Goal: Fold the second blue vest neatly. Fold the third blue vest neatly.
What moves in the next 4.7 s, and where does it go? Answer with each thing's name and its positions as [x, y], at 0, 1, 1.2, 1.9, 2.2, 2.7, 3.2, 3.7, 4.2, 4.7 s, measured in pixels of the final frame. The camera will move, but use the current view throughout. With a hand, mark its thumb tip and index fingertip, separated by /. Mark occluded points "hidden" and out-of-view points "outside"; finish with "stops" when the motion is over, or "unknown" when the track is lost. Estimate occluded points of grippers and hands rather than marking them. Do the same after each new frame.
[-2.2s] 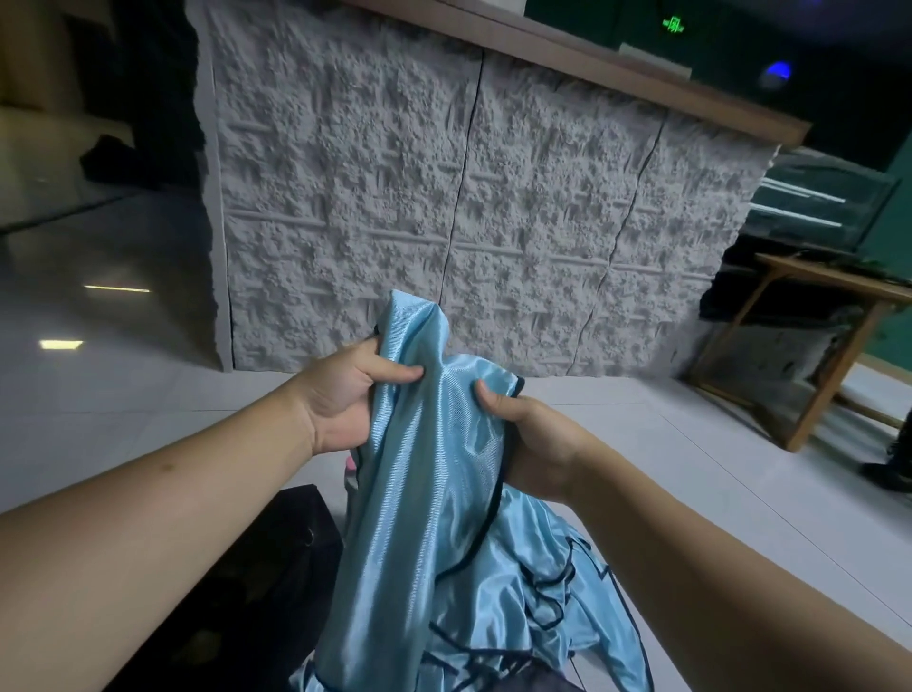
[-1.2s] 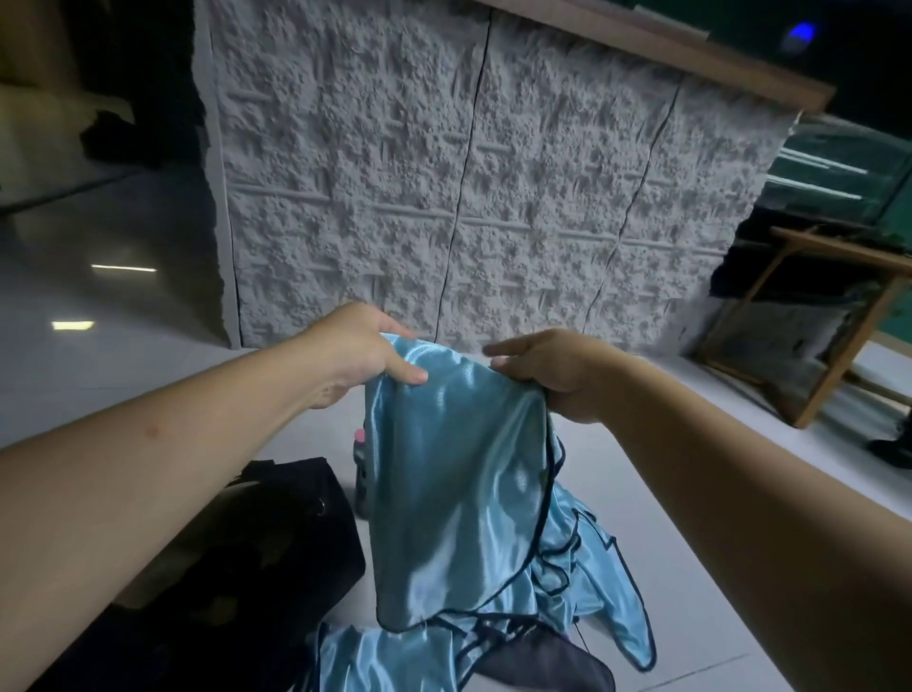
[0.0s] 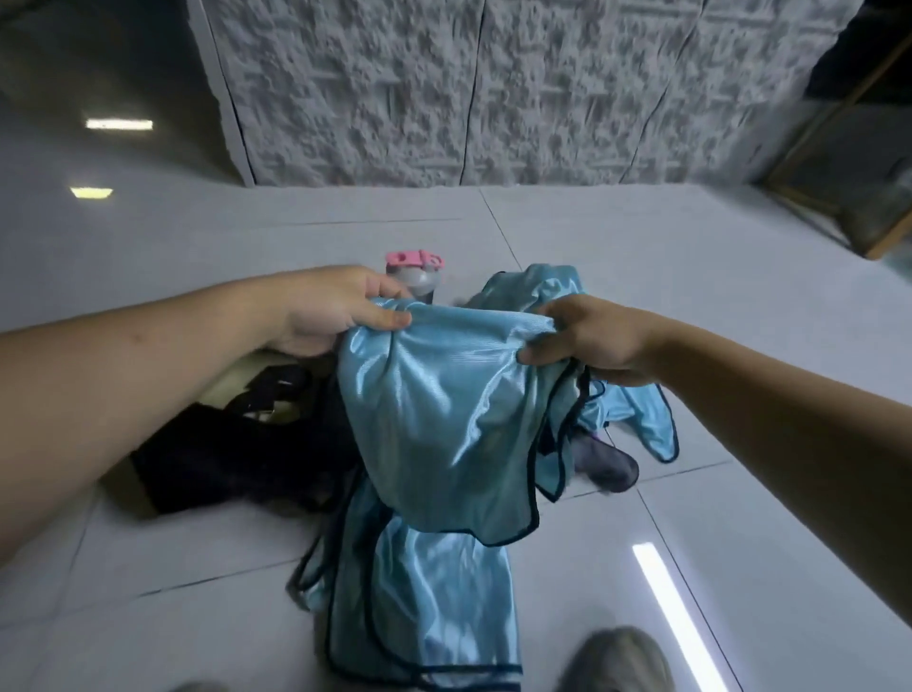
blue satin vest with black trim: [449, 414] [417, 518] [422, 522] [466, 438] stops
blue satin vest with black trim: [530, 290] [530, 290] [530, 290] [533, 314] [542, 305] [535, 304] [485, 323] [489, 308] [495, 295] [485, 267]
left hand: [410, 326]/[419, 327] [419, 490]/[426, 451] [427, 486]/[409, 435] [512, 387]/[504, 372] [517, 377]/[512, 368] [500, 295]/[509, 318] [453, 290]/[466, 292] [479, 321]/[438, 293] [448, 387]/[445, 333] [362, 239]/[365, 213]
right hand: [525, 361]/[516, 359] [440, 489]/[446, 446] [448, 485]/[464, 441] [577, 328]/[593, 345] [584, 337]/[582, 344] [485, 344]/[473, 326] [508, 380]/[507, 372] [539, 290]/[532, 280] [560, 205]/[566, 174] [682, 119]/[691, 116]

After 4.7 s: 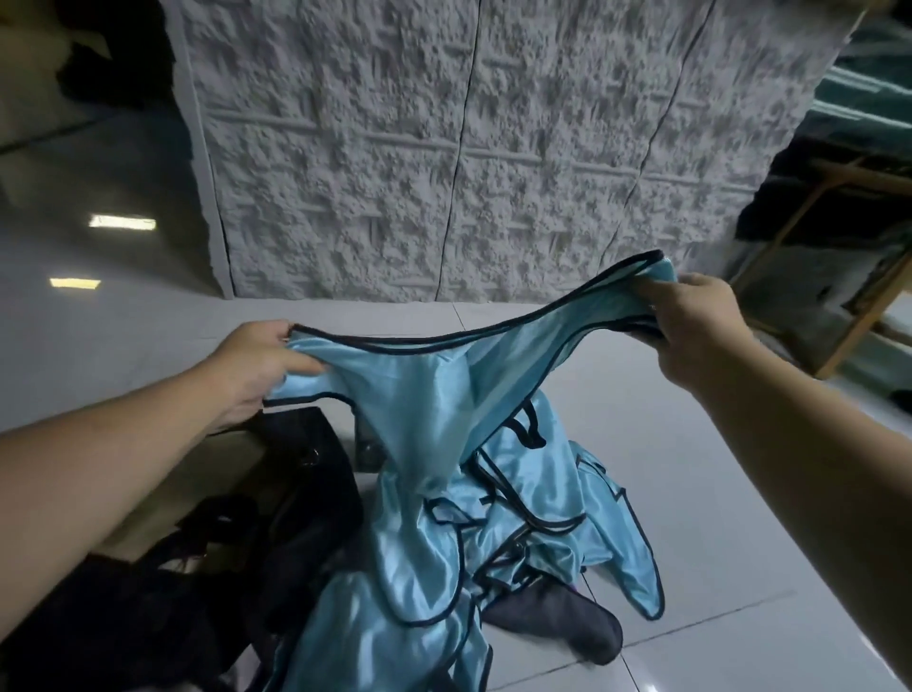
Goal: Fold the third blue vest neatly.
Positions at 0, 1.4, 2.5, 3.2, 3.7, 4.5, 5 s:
blue satin vest with black trim: [435, 435] [466, 388] [459, 424] [434, 425] [430, 421] [389, 367] [453, 409]
left hand: [321, 379]/[326, 353] [312, 86]/[308, 101] [457, 141]/[434, 158] [530, 88]/[507, 157] [459, 155]/[464, 136] [349, 21]/[363, 16] [286, 153]/[294, 154]
right hand: [625, 286]/[631, 285] [705, 130]/[728, 168] [585, 166]/[584, 186] [507, 98]/[473, 163] [544, 133]/[503, 214] [442, 367]/[429, 354] [448, 298]/[425, 322]

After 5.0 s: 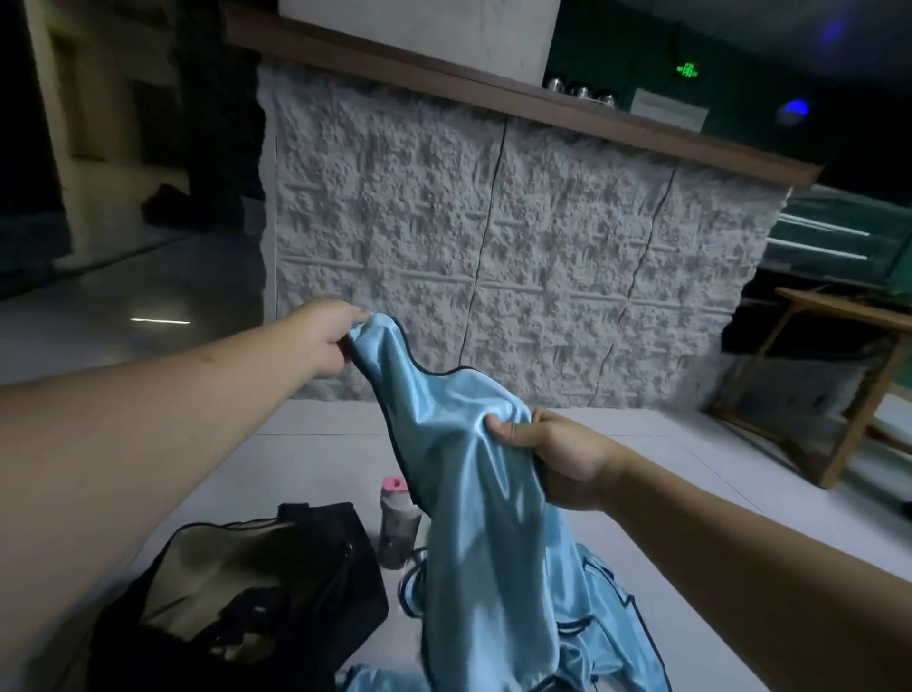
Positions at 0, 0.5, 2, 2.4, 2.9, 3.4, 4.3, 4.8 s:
blue satin vest with black trim: [477, 507] [458, 464] [479, 489] [474, 519] outside outside outside [451, 669]
blue satin vest with black trim: [567, 585] [567, 585] [567, 585] [567, 585] [567, 585] [567, 585] [567, 585] [499, 560]
left hand: [368, 320]/[372, 320] [412, 303]/[444, 377] [416, 403]/[427, 369] [416, 410]/[399, 414] [376, 535]/[401, 543] outside [372, 671]/[387, 655] [456, 627]/[466, 613]
right hand: [479, 430]/[462, 443] [519, 318]/[484, 331] [536, 429]/[531, 401] [525, 432]/[529, 423] [509, 556]/[525, 561] outside [486, 677]/[488, 675] [561, 605]/[575, 614]

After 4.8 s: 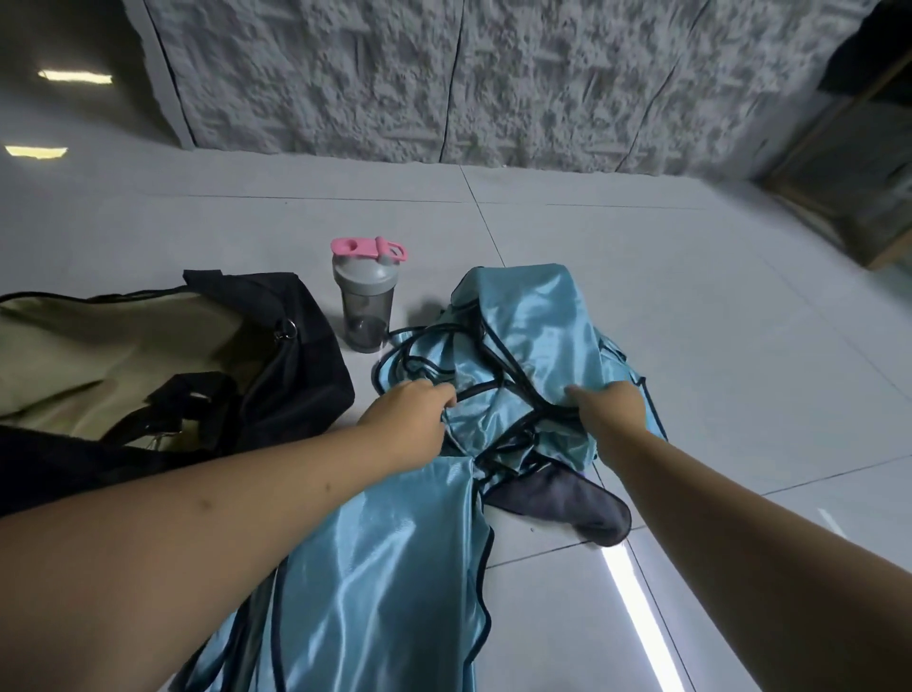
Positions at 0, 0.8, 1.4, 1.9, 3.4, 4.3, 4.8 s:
blue satin vest with black trim: [513, 350] [507, 324] [463, 302] [486, 312] [386, 38] hidden hidden
left hand: [438, 417]/[450, 402] [462, 342]/[445, 348] [386, 229]/[389, 246] [444, 291]/[426, 286] outside unknown
right hand: [569, 392]/[583, 400] [498, 371]/[494, 387] [543, 327]/[543, 342] [569, 268]/[552, 276] outside outside/[349, 78] outside

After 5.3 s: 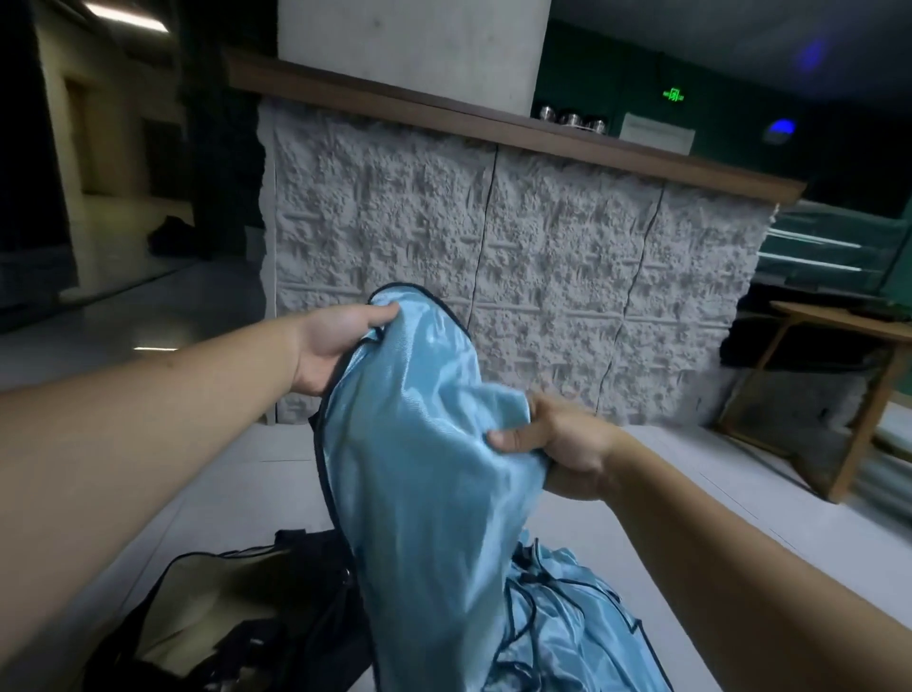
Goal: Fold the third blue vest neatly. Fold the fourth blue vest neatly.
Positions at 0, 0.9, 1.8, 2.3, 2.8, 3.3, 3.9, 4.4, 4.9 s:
blue satin vest with black trim: [428, 485] [459, 450] [427, 475] [431, 479] [444, 480] [428, 569] outside outside outside
left hand: [402, 313]/[417, 365] [432, 379]/[458, 436] [415, 365]/[406, 378] [400, 374]/[371, 365] [399, 371]/[365, 380] [394, 465]/[382, 458] [383, 669]/[385, 658] outside outside
right hand: [482, 447]/[453, 421] [532, 325]/[499, 336] [495, 379]/[516, 387] [501, 401]/[517, 402] [514, 401]/[511, 398] [513, 495]/[510, 495] [506, 689]/[511, 684] outside outside

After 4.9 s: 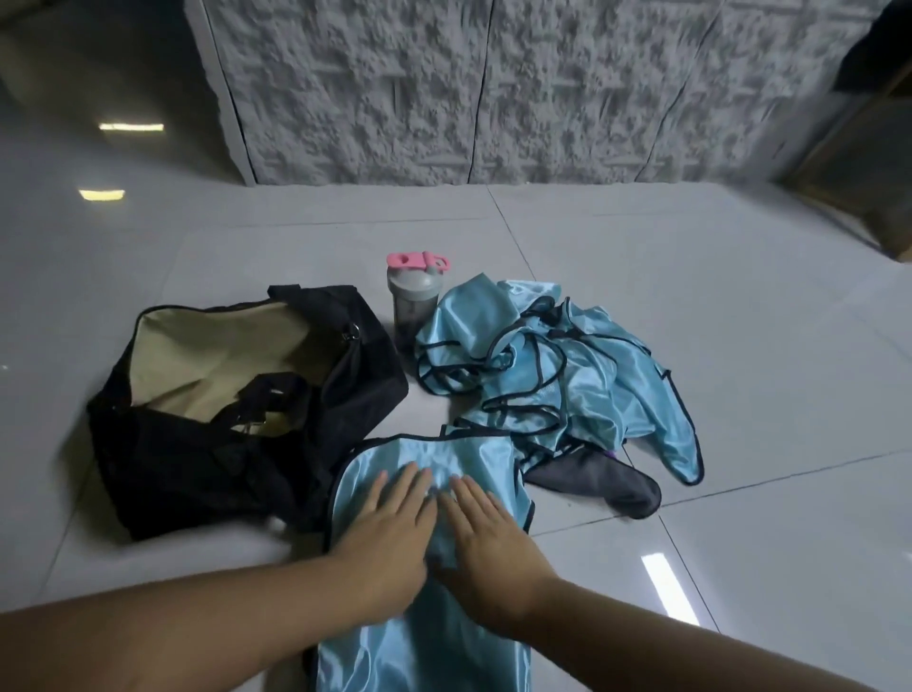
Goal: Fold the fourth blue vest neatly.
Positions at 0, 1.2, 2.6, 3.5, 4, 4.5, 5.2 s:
blue satin vest with black trim: [428, 571] [440, 474] stops
blue satin vest with black trim: [482, 342] [479, 321] [473, 259] [512, 260] [565, 197] [622, 83] [597, 257]
left hand: [429, 545]/[431, 486] [490, 403]/[486, 402] [537, 58]/[520, 60] [490, 200]/[490, 174] [459, 156]/[418, 161] [657, 405]/[613, 337] [353, 46]/[417, 1]
right hand: [432, 564]/[441, 488] [500, 356]/[503, 361] [497, 103]/[493, 94] outside outside outside outside

